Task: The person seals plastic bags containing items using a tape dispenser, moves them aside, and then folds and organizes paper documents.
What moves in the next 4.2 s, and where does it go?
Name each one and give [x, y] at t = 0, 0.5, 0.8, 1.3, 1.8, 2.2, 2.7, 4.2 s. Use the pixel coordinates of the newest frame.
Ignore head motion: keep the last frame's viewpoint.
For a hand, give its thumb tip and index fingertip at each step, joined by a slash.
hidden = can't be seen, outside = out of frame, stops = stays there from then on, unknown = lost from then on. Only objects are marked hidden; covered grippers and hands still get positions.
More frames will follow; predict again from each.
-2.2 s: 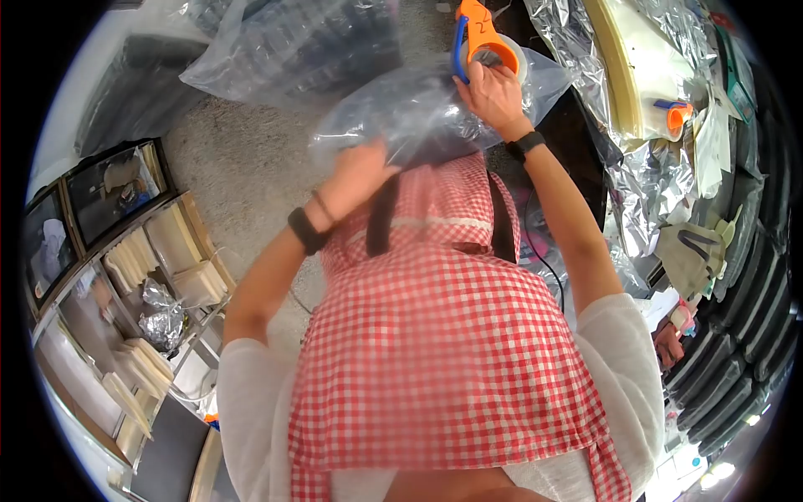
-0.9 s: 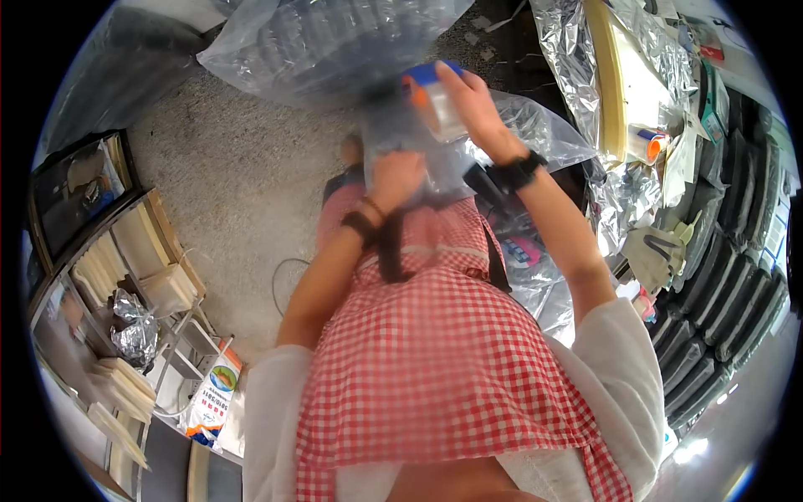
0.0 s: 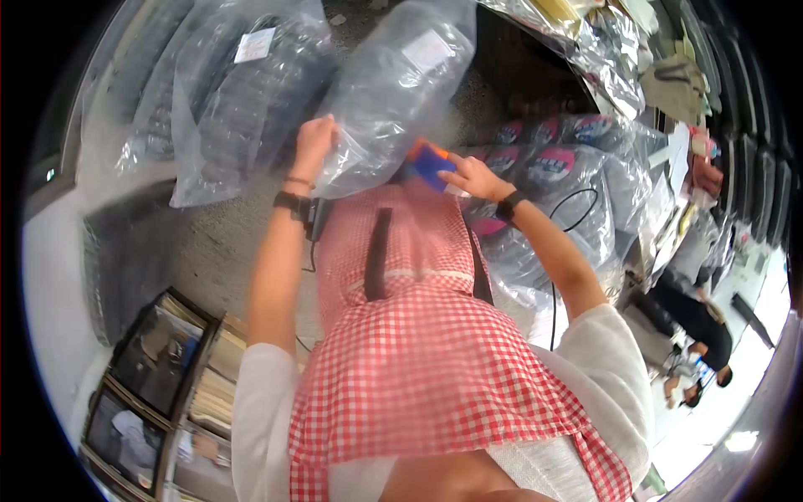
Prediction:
blue and orange tape dispenser: [430, 164] [519, 136] [424, 152] [404, 149] [454, 83] [406, 61] [402, 60] [411, 77]
clear plastic bag of dark items with white label: [395, 98] [448, 122] [412, 131] [391, 114] [386, 127] [396, 112] [406, 102] [393, 90]
left hand: [332, 116]/[338, 132] [407, 165]/[410, 176] [368, 144]/[356, 138] [412, 58]/[418, 29] [403, 109]/[423, 80] [367, 71]/[370, 72] [419, 20]/[417, 35] [365, 274]/[388, 275]
right hand: [443, 181]/[447, 166] [486, 146]/[505, 155] [391, 184]/[406, 181] [370, 179]/[385, 179] [460, 109]/[457, 102] [393, 90]/[406, 83] [393, 87]/[403, 87] [418, 77]/[410, 87]

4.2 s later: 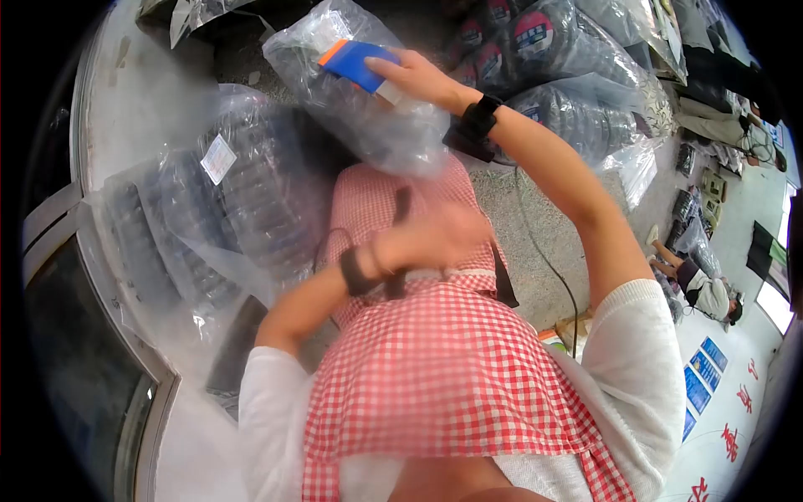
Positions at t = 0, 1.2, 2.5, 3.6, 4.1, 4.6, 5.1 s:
blue and orange tape dispenser: [363, 68] [500, 129] [523, 100] [390, 98] [503, 126] [505, 92] [343, 34]
clear plastic bag of dark items with white label: [360, 90] [394, 71] [400, 51] [407, 27] [405, 41] [403, 31] outside
left hand: [471, 249]/[490, 236] [437, 105]/[434, 103] [391, 29]/[385, 1] outside [431, 16]/[416, 10] [312, 43]/[303, 41] unknown
right hand: [369, 63]/[370, 75] [524, 141]/[512, 140] [532, 109]/[519, 110] [391, 86]/[400, 98] [508, 115]/[508, 114] [484, 70]/[476, 62] [559, 30]/[567, 55]

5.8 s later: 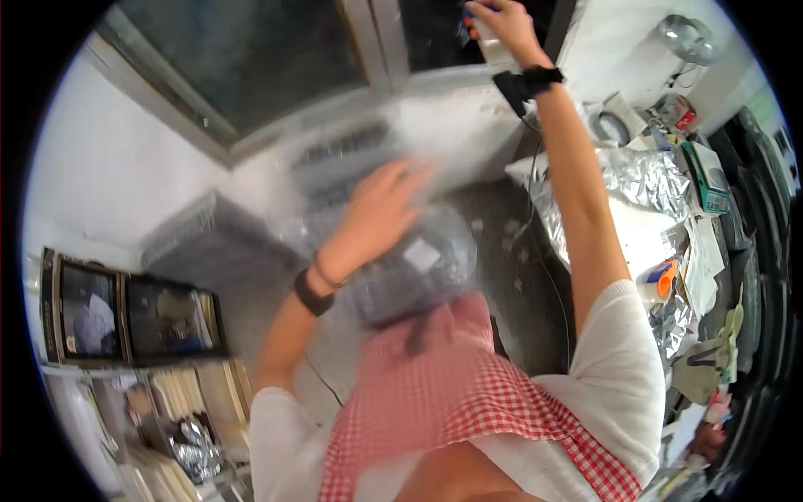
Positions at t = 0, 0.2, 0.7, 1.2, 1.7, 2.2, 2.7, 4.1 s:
blue and orange tape dispenser: [481, 28] [485, 153] [526, 264] [567, 292] [569, 279] [587, 276] [602, 266] [589, 276]
clear plastic bag of dark items with white label: [401, 267] [401, 267] [422, 295] [474, 304] [474, 298] [485, 297] [482, 301] [486, 304]
left hand: [419, 211]/[427, 172] [329, 299]/[302, 273] [333, 309]/[327, 311] [401, 321]/[393, 316] [409, 310]/[412, 303] [534, 318]/[547, 303] [503, 324]/[522, 309] [486, 323]/[509, 321]
right hand: [471, 3]/[476, 9] [476, 163]/[470, 164] [510, 281]/[511, 282] [553, 298]/[555, 303] [548, 287]/[554, 297] [564, 290]/[569, 295] [569, 292]/[579, 281] [570, 324]/[575, 313]

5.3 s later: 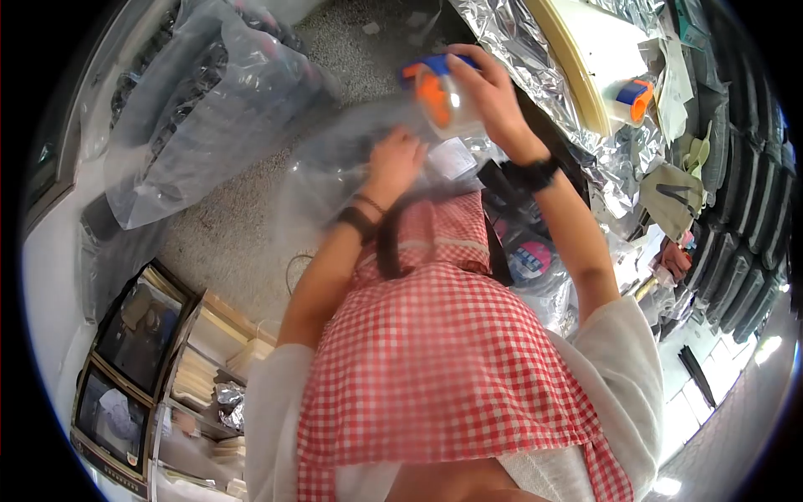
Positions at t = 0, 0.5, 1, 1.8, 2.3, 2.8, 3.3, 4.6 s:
blue and orange tape dispenser: [442, 90] [455, 193] [446, 209] [312, 131] [376, 274] [397, 235] [415, 259] [426, 227]
clear plastic bag of dark items with white label: [376, 163] [384, 130] [413, 162] [389, 170] [388, 129] [390, 168] [383, 187] [420, 189]
left hand: [425, 145]/[411, 149] [406, 89]/[391, 94] [405, 148]/[383, 146] [335, 170]/[327, 176] [325, 106]/[321, 119] [338, 122]/[344, 117] [327, 183]/[334, 183] [513, 171]/[502, 160]
right hand: [452, 60]/[445, 54] [472, 223]/[470, 207] [429, 217]/[431, 209] [298, 104]/[313, 95] [383, 298]/[386, 285] [384, 229]/[386, 226] [396, 246]/[398, 243] [375, 225]/[398, 210]

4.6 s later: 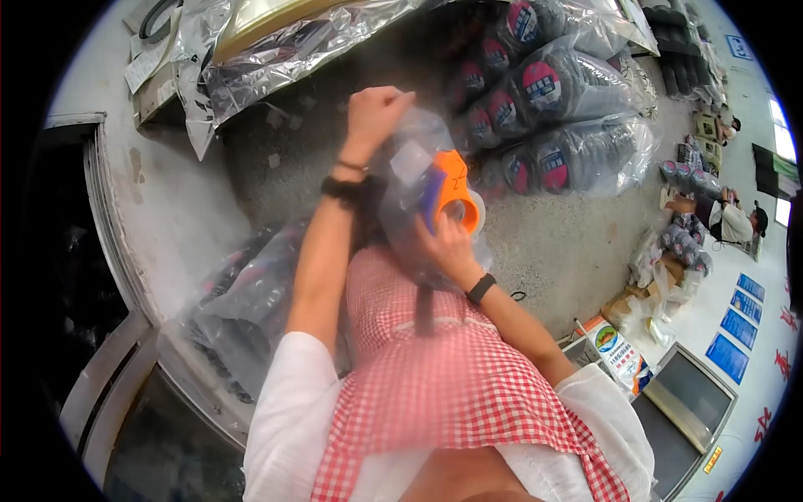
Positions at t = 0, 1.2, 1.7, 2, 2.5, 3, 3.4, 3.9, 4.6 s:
blue and orange tape dispenser: [450, 195] [481, 165] [390, 155] [390, 155] [390, 158] [405, 168] [423, 167] [436, 148] [406, 171]
clear plastic bag of dark items with white label: [412, 188] [418, 201] [407, 200] [407, 200] [407, 200] [407, 200] [409, 191] [411, 155] [399, 193]
left hand: [412, 98]/[400, 104] [413, 183]/[412, 152] [328, 109]/[336, 109] [380, 100]/[380, 111] [377, 110]/[383, 119] [350, 86]/[350, 86] [409, 130]/[403, 115] [437, 226]/[442, 211] [468, 280]/[471, 269]
right hand: [430, 241]/[423, 216] [510, 175]/[493, 168] [403, 190]/[400, 170] [404, 191]/[401, 168] [408, 187]/[407, 181] [417, 193]/[418, 186] [439, 186]/[439, 185] [449, 151]/[437, 156] [417, 166]/[412, 168]

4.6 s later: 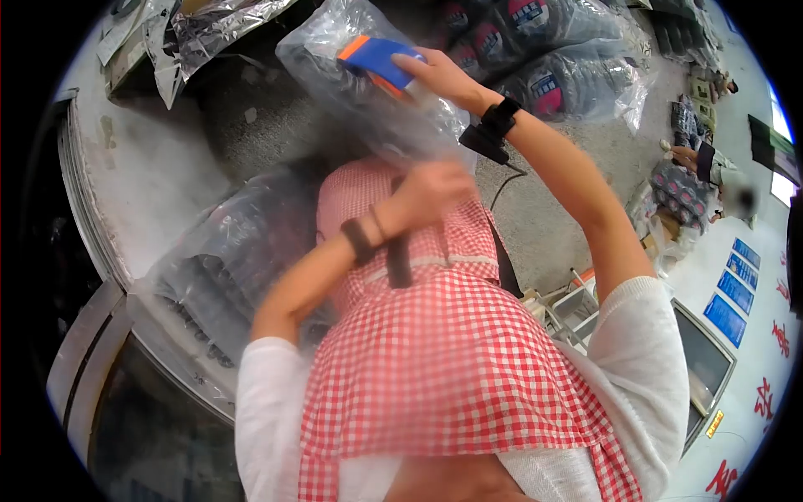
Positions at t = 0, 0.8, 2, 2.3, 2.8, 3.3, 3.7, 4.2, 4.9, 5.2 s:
blue and orange tape dispenser: [381, 65] [444, 51] [490, 125] [534, 40] outside [475, 62] [432, 56] outside hidden hidden
clear plastic bag of dark items with white label: [374, 88] [403, 76] [410, 60] [417, 51] [402, 15] outside outside outside hidden hidden
left hand: [462, 187]/[464, 172] [446, 92]/[446, 101] [370, 12]/outside [362, 69]/[322, 48] [427, 46]/[421, 22] outside [399, 19]/outside [307, 55]/[301, 59] unknown
right hand: [394, 56]/[389, 64] [451, 35]/[441, 51] [474, 127]/[491, 130] [512, 46]/[523, 49] outside [489, 79]/[488, 73] [428, 51]/[437, 61] outside outside [56, 151]/[66, 160]

